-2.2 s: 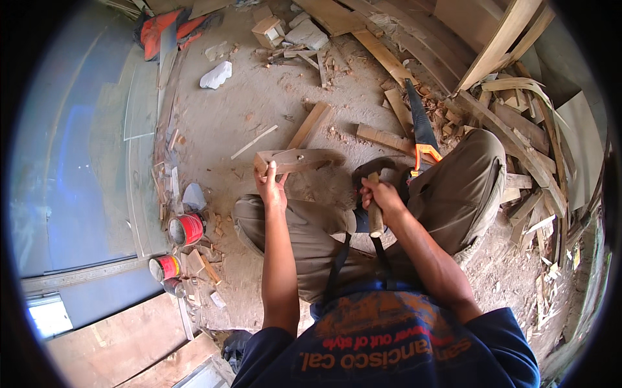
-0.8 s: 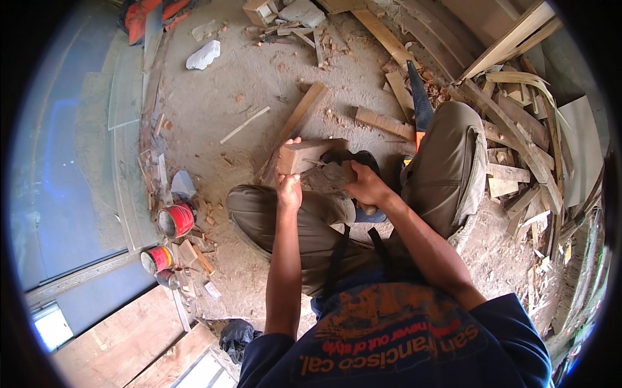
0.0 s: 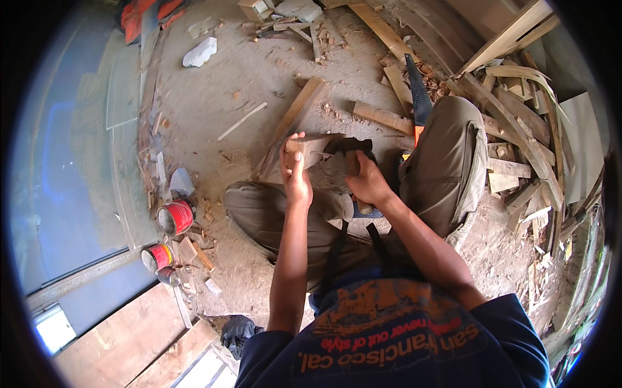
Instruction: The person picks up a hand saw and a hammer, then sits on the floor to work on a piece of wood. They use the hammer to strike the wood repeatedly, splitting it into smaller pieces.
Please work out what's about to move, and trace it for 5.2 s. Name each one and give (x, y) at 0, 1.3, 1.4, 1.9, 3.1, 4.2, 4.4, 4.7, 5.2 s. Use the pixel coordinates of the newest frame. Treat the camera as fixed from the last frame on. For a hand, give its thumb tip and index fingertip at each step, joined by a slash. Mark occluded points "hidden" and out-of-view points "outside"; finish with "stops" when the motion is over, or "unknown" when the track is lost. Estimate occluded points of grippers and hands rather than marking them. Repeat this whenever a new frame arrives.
wooden block with nails: (313, 149) (325, 156) (325, 156) (324, 152) (296, 153) (305, 156) (308, 156) (308, 155) (313, 155)
claw hammer with wooden handle: (354, 171) (362, 183) (362, 182) (359, 178) (341, 171) (339, 174) (342, 168) (351, 164) (352, 176)
left hand: (299, 152)/(295, 135) (310, 159)/(303, 145) (310, 159)/(303, 144) (308, 162)/(304, 143) (266, 152)/(256, 163) (279, 153)/(262, 156) (300, 154)/(271, 157) (298, 157)/(273, 152) (300, 173)/(286, 156)
right hand: (348, 177)/(355, 151) (352, 184)/(352, 179) (353, 183)/(352, 181) (354, 182)/(354, 179) (335, 175)/(337, 164) (332, 176)/(339, 161) (334, 169)/(341, 155) (343, 163)/(345, 152) (344, 177)/(344, 176)

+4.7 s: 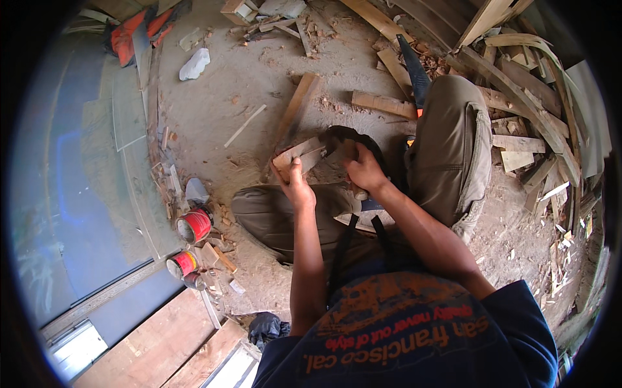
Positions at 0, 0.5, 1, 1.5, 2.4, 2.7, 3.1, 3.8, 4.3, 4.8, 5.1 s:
wooden block with nails: (306, 155) (310, 156) (305, 156) (301, 159) (308, 160) (309, 158) (307, 162) (312, 161) (315, 161) (316, 164) (305, 158)
claw hammer with wooden handle: (351, 158) (354, 171) (353, 173) (344, 173) (338, 160) (355, 167) (351, 174) (362, 167) (355, 179) (359, 184) (348, 180)
left hand: (295, 160)/(273, 156) (298, 176)/(284, 160) (280, 176)/(267, 165) (268, 175)/(261, 169) (297, 172)/(274, 165) (293, 178)/(276, 164) (297, 182)/(282, 167) (306, 179)/(291, 161) (313, 186)/(300, 164) (315, 190)/(304, 170) (294, 174)/(283, 157)
right hand: (343, 159)/(345, 147) (346, 173)/(347, 171) (348, 177)/(347, 175) (336, 176)/(336, 166) (334, 165)/(333, 148) (349, 172)/(348, 169) (344, 177)/(345, 176) (353, 170)/(353, 167) (353, 185)/(355, 188) (355, 191)/(354, 188) (348, 193)/(343, 179)

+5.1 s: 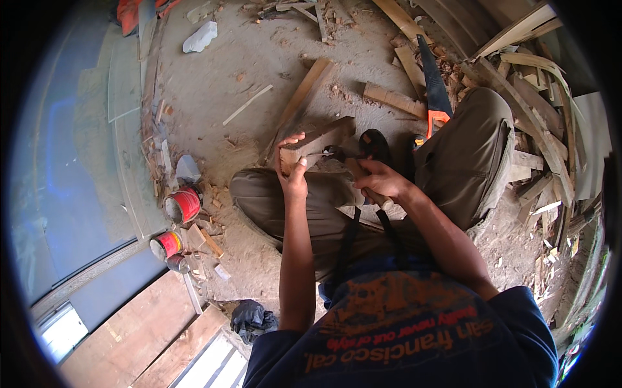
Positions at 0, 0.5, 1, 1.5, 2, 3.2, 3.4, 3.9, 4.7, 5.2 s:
wooden block with nails: (317, 143) (303, 141) (320, 142) (319, 144) (321, 146) (313, 139) (319, 142) (328, 143) (304, 128) (293, 136)
claw hammer with wooden handle: (357, 171) (355, 169) (353, 176) (352, 175) (358, 171) (355, 167) (354, 168) (364, 171) (347, 153) (368, 151)
left hand: (304, 159)/(294, 139) (270, 153)/(266, 137) (303, 167)/(295, 141) (302, 174)/(294, 144) (310, 176)/(300, 149) (288, 156)/(281, 133) (302, 162)/(294, 136) (320, 168)/(313, 143) (270, 128)/(266, 117) (252, 143)/(257, 131)
right hand: (356, 184)/(350, 169) (353, 174)/(351, 175) (351, 177)/(351, 177) (350, 177)/(348, 176) (353, 180)/(351, 172) (350, 173)/(348, 166) (348, 173)/(347, 166) (357, 181)/(355, 170) (348, 171)/(348, 137) (359, 158)/(364, 148)

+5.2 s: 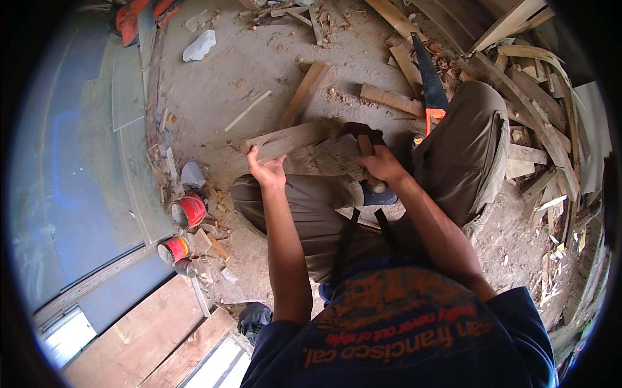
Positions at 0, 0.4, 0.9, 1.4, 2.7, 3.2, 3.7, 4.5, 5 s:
wooden block with nails: (292, 140) (299, 140) (307, 142) (304, 137) (314, 117) (327, 117) (312, 130) (319, 135) (329, 125)
claw hammer with wooden handle: (366, 151) (357, 153) (344, 166) (373, 153) (369, 131) (344, 97) (322, 109) (390, 186) (398, 198)
left hand: (251, 147)/(257, 135) (253, 152)/(262, 137) (265, 157)/(275, 129) (301, 137)/(279, 128) (245, 154)/(267, 130) (296, 141)/(330, 143) (331, 152)/(312, 110) (345, 154)/(338, 122) (345, 154)/(356, 132)
right hand: (357, 159)/(362, 149) (351, 160)/(353, 160) (343, 175)/(344, 174) (364, 152)/(367, 156) (342, 161)/(364, 134) (303, 136)/(336, 85) (304, 144)/(320, 105) (393, 188)/(391, 189) (396, 204)/(397, 203)

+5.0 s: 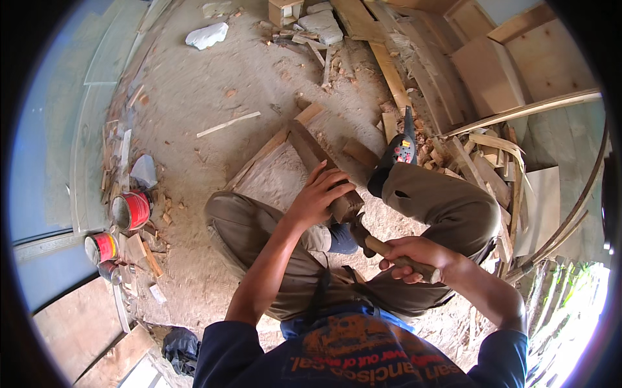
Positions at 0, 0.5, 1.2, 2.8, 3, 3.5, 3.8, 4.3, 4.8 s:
wooden block with nails: (325, 172) (333, 183) (346, 189) (298, 214) (305, 211) (319, 188) (299, 197) (292, 189) (295, 187)
claw hammer with wooden handle: (387, 251) (401, 264) (416, 279) (375, 296) (381, 293) (406, 277) (364, 293) (367, 282) (362, 287)
left hand: (330, 202)/(351, 185) (331, 198)/(331, 160) (325, 198)/(320, 147) (263, 173)/(260, 179) (267, 170)/(265, 176) (261, 141)/(270, 145) (247, 134)/(259, 137) (221, 127)/(240, 123) (232, 129)/(246, 128)
right hand: (387, 256)/(383, 255) (403, 280)/(391, 268) (428, 302)/(417, 288) (394, 306)/(378, 303) (397, 308)/(378, 299) (429, 294)/(404, 292) (376, 303)/(370, 307) (375, 296)/(369, 293) (382, 302)/(361, 302)

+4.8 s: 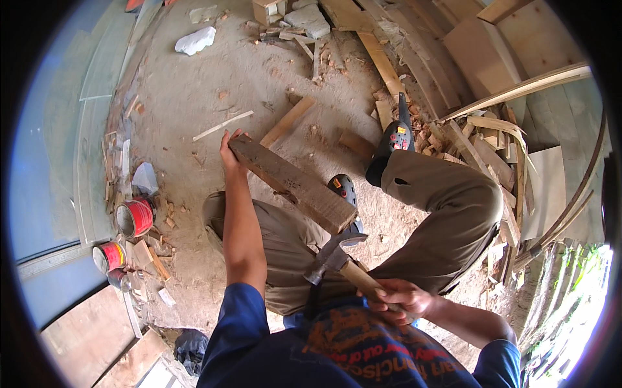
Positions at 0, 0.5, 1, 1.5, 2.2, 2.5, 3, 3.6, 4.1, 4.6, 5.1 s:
wooden block with nails: (292, 182) (297, 184) (308, 190) (298, 188) (295, 171) (292, 172) (305, 174) (310, 183) (341, 150) (314, 152) (260, 156)
claw hammer with wooden handle: (360, 278) (369, 275) (391, 271) (380, 261) (390, 206) (388, 204) (384, 217) (419, 196) (432, 193) (373, 208) (355, 204)
left hand: (224, 131)/(238, 129) (224, 131)/(238, 129) (239, 127)/(259, 140) (228, 132)/(249, 143) (217, 144)/(234, 149) (211, 145)/(232, 152) (259, 151)/(262, 158) (350, 190)/(350, 162) (342, 161)/(337, 141) (321, 159)/(306, 139) (240, 146)/(236, 137)
right hand: (381, 293)/(360, 294) (380, 290)/(376, 300) (401, 283)/(399, 292) (385, 275)/(398, 269) (404, 211)/(407, 209) (405, 210)/(406, 207) (382, 234)/(384, 227) (407, 209)/(409, 222) (424, 208)/(422, 210) (360, 223)/(372, 200) (349, 206)/(347, 208)

